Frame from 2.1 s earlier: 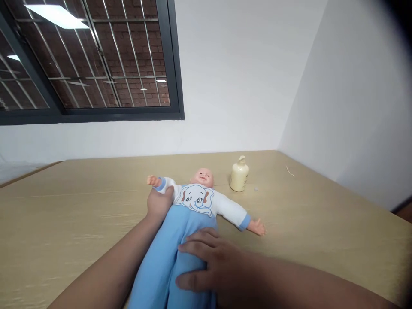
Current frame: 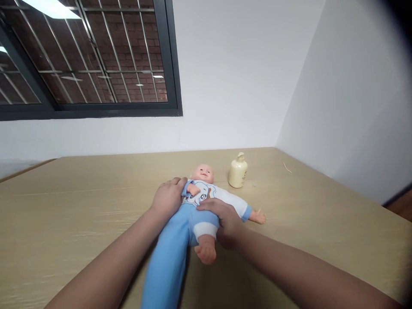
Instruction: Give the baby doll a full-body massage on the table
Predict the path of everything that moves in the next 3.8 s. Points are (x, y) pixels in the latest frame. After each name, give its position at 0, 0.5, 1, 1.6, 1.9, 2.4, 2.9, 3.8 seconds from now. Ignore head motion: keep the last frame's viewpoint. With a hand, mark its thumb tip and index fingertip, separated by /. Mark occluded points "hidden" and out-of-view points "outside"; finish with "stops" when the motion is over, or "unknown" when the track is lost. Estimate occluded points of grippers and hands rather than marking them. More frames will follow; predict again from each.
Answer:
left hand: (181, 192)/(187, 182) (169, 185)/(169, 187) (170, 184)/(169, 186) (181, 192)/(184, 182) (171, 184)/(169, 185) (168, 184)/(166, 186) (179, 192)/(182, 183) (170, 184)/(167, 185)
right hand: (207, 225)/(198, 210) (196, 300)/(180, 282) (198, 279)/(187, 271) (209, 230)/(197, 214) (210, 279)/(189, 262) (192, 308)/(177, 293) (213, 223)/(195, 219) outside/(177, 296)

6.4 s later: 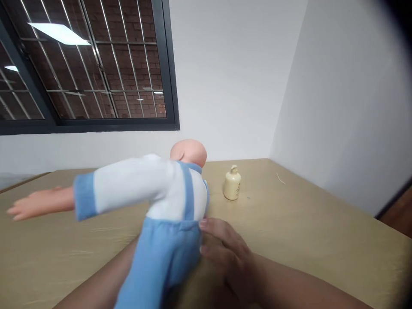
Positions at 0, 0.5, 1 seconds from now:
baby doll in blue and white outfit: (173, 225) (182, 222) (187, 216)
right hand: (209, 289)/(202, 242) (213, 219)/(204, 201) (209, 218)/(211, 201)

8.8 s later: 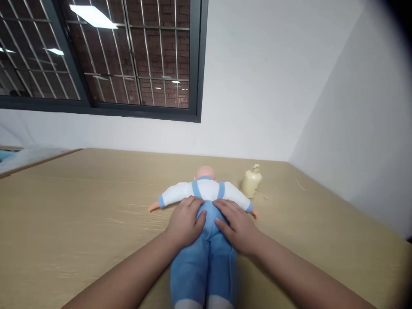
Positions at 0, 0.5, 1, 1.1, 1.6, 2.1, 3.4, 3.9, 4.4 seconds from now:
baby doll in blue and white outfit: (208, 215) (207, 221) (207, 222) (207, 222) (208, 226) (208, 227) (209, 227) (210, 229) (209, 233)
left hand: (204, 211)/(206, 204) (206, 223)/(206, 223) (206, 219)/(208, 206) (206, 219)/(208, 207) (205, 216)/(208, 214) (206, 215)/(208, 216) (208, 214)/(210, 208) (209, 212)/(209, 202) (208, 212)/(206, 199)
right hand: (217, 221)/(214, 204) (214, 223)/(214, 223) (213, 219)/(209, 206) (213, 218)/(209, 207) (213, 218)/(211, 218) (213, 216)/(210, 215) (214, 211)/(209, 207) (213, 212)/(210, 201) (215, 212)/(213, 196)

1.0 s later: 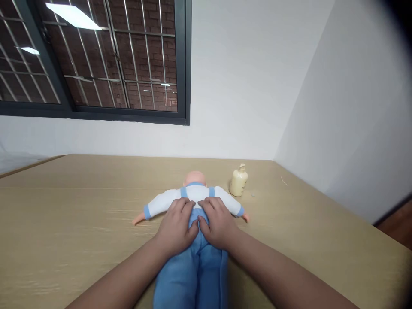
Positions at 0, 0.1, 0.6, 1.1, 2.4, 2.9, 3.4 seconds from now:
baby doll in blue and white outfit: (196, 221) (196, 221) (197, 225) (197, 226) (198, 226) (199, 228) (199, 232)
left hand: (195, 218)/(197, 206) (195, 218)/(197, 207) (194, 216)/(197, 213) (195, 215)/(197, 216) (197, 213)/(200, 208) (198, 211)/(198, 202) (197, 212)/(196, 199)
right hand: (202, 218)/(198, 205) (202, 217)/(198, 207) (202, 217)/(200, 217) (202, 215)/(199, 215) (203, 210)/(199, 207) (202, 211)/(199, 201) (204, 211)/(202, 196)

